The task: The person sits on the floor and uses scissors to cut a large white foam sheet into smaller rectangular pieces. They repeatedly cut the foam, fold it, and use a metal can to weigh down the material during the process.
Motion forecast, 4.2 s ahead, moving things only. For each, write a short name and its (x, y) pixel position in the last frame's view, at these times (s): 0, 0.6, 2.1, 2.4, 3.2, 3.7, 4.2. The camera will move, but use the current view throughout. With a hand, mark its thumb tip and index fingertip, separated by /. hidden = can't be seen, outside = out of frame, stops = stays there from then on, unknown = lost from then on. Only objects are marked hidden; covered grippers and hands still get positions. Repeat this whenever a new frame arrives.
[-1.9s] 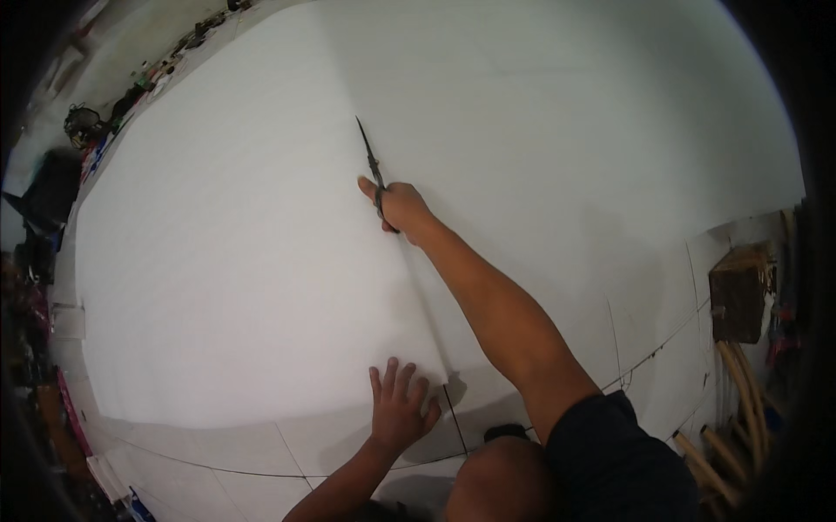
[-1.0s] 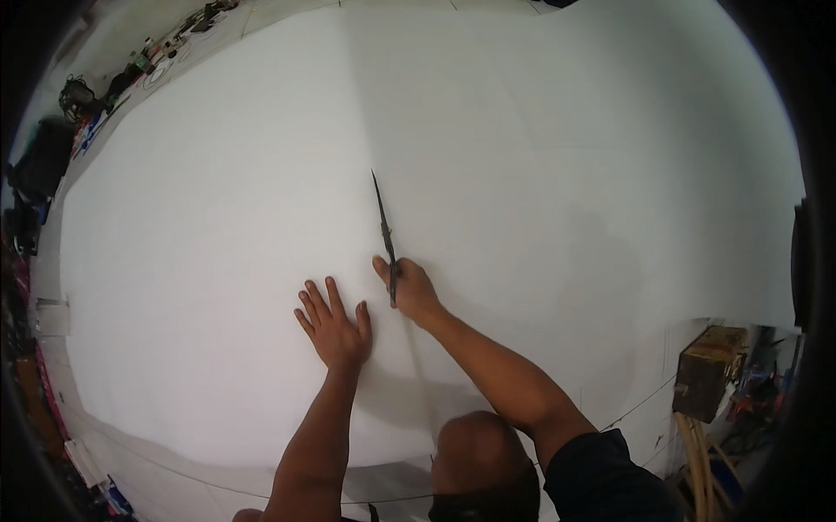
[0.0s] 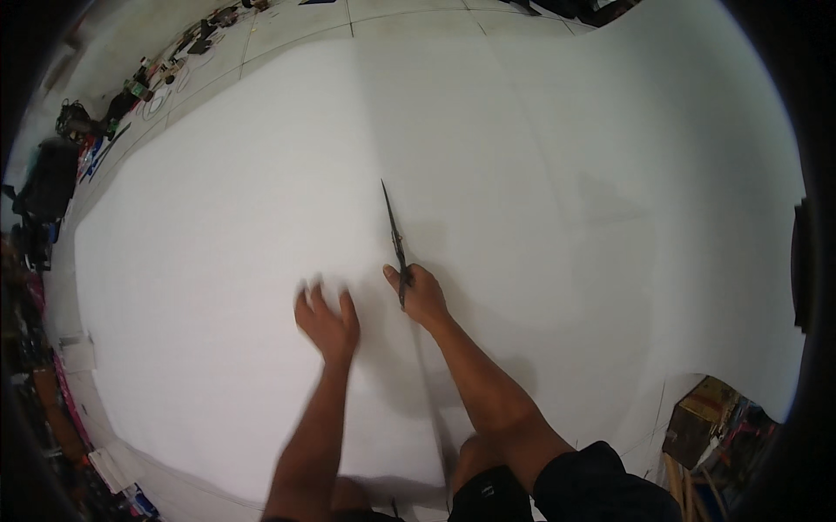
large black scissors: (398, 245) (373, 155) (513, 333) (561, 464) (442, 505) outside outside
long white foam sheet: (588, 228) (588, 228) (588, 228) (588, 228) (588, 228) (676, 287) hidden
left hand: (345, 295)/(314, 278) (343, 231)/(315, 210) (336, 225)/(309, 206) (330, 330)/(311, 308) outside outside outside
right hand: (385, 269)/(404, 290) (368, 183)/(387, 210) (491, 375)/(505, 370) (543, 484)/(555, 480) (495, 496)/(496, 479) (490, 427)/(497, 409) (748, 412)/(738, 391)

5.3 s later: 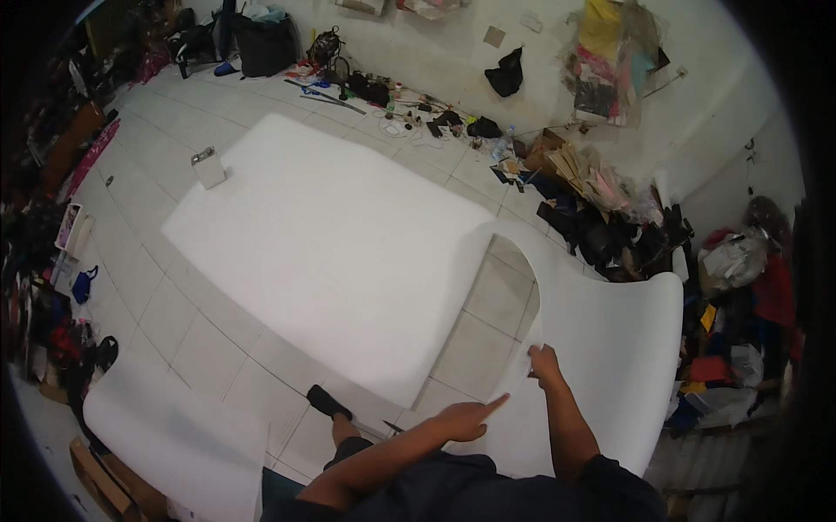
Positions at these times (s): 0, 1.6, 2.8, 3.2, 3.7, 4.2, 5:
long white foam sheet: (601, 359) (309, 177) (221, 111) (224, 100) (232, 142) (222, 152) (245, 178)
left hand: (484, 429)/(504, 395) (77, 280)/(78, 283) (173, 111)/(177, 112) (199, 99)/(202, 100) (213, 131)/(216, 136) (252, 119)/(263, 120) (247, 154)/(253, 161)
right hand: (529, 347)/(528, 345) (311, 123)/(324, 126) (186, 113)/(192, 115) (182, 119)/(186, 122) (182, 161)/(185, 161) (188, 180)/(189, 180) (202, 158)/(202, 163)

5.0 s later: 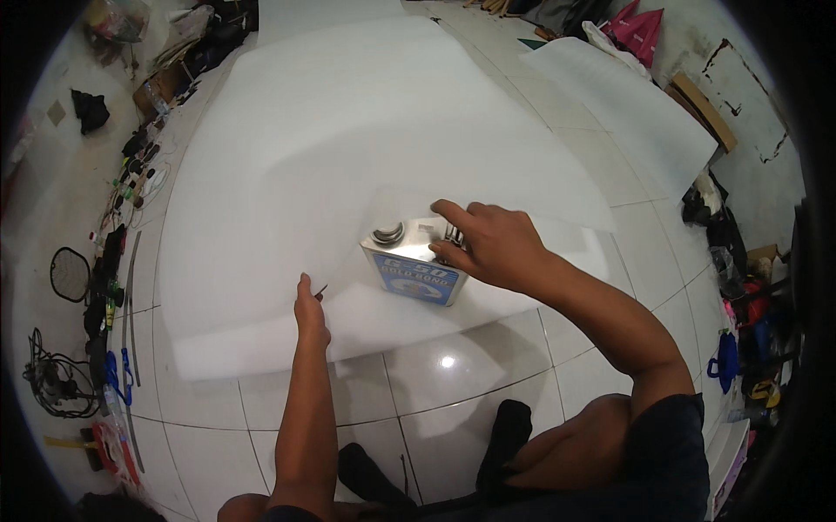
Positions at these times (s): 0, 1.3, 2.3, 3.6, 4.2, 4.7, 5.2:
long white foam sheet: (366, 111) (338, 198) (414, 159) (446, 167) (454, 160) (398, 127) (347, 177)
rectangular metal can: (418, 258) (461, 376) (451, 372) stops
left hand: (303, 274)/(309, 283) (326, 287)/(325, 309) (327, 322)/(325, 353) (319, 356)/(292, 313) (327, 361)/(333, 326) (356, 362)/(345, 327) (361, 361)/(350, 327)
right hand: (440, 252)/(451, 220) (495, 371)/(508, 370) (630, 210)/(632, 218) (581, 265)/(596, 264) (583, 263)/(592, 274) (590, 265)/(604, 273) (568, 263)/(568, 233)

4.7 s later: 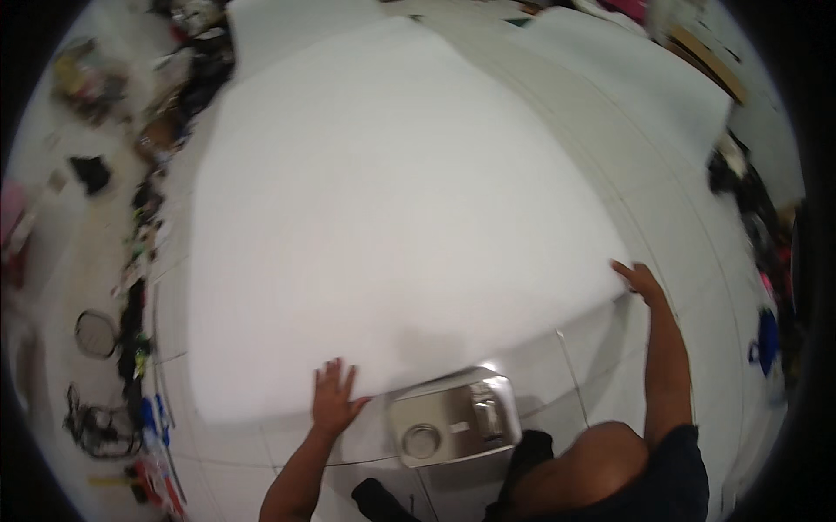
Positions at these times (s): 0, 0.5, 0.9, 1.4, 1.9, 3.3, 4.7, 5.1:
long white foam sheet: (372, 150) (330, 114) stops
rectangular metal can: (453, 418) (453, 418) (453, 418) (462, 419) (399, 287) (416, 289) stops
left hand: (379, 395)/(364, 362) (383, 395)/(369, 363) (385, 389)/(372, 357) (386, 390)/(372, 359) (388, 393)/(375, 360) (632, 447)/(594, 451) outside/(505, 9) outside
right hand: (629, 262)/(646, 266) (596, 281)/(595, 240) (502, 453)/(440, 398) (530, 470)/(468, 387) (439, 327)/(398, 263) unknown

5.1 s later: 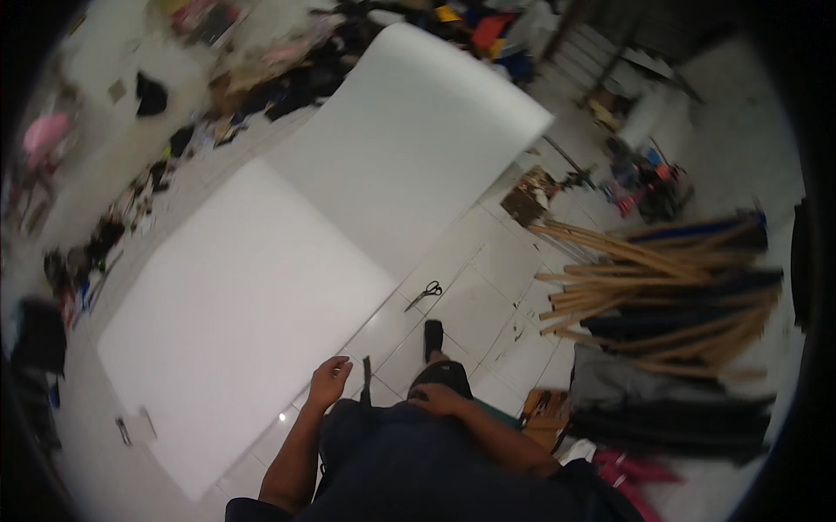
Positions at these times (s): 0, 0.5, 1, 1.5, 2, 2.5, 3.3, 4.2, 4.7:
large black scissors: (425, 295) (425, 295) (425, 295) (425, 295) (425, 295) (422, 298) (424, 303) (410, 293) (407, 291)
long white foam sheet: (320, 235) (320, 235) (320, 235) (390, 254) (386, 254) stops
left hand: (352, 368)/(349, 365) (484, 413)/(479, 408) (392, 317)/(379, 306) (379, 308)/(371, 297) (380, 309)/(373, 298) (390, 300)/(383, 289) stops
right hand: (410, 404)/(412, 394) (504, 358)/(505, 358) (425, 300)/(426, 301) (400, 266)/(401, 272) (398, 290)/(400, 291) (441, 302)/(436, 295) (436, 322)/(438, 323) (413, 311)/(418, 313) (410, 309)/(416, 312)

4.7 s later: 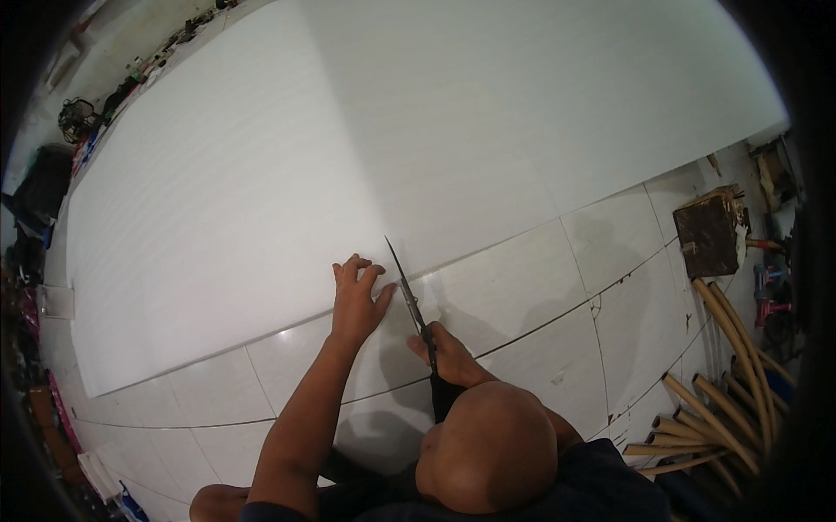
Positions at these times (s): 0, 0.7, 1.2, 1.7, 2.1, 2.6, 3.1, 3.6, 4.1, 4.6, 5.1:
large black scissors: (411, 303) (404, 279) (392, 250) (375, 202) (364, 176) (351, 142) (340, 120) (330, 101) (334, 101) (336, 108) (328, 84)
left hand: (389, 287)/(382, 272) (386, 289)/(383, 278) (386, 294)/(383, 276) (388, 298)/(383, 279) (390, 301)/(384, 279) (394, 304)/(385, 280) (399, 312)/(387, 289) (381, 277)/(363, 257) (329, 159)/(301, 145) (332, 169)/(302, 154) (337, 188)/(306, 172)
right hand: (408, 340)/(425, 347) (400, 308)/(419, 326) (382, 267)/(404, 292) (366, 217)/(386, 244) (353, 187)/(374, 217) (340, 158)/(365, 183) (333, 134)/(356, 159) (324, 118)/(342, 140) (329, 125)/(346, 148) (333, 140)/(350, 156) (322, 109)/(341, 126)

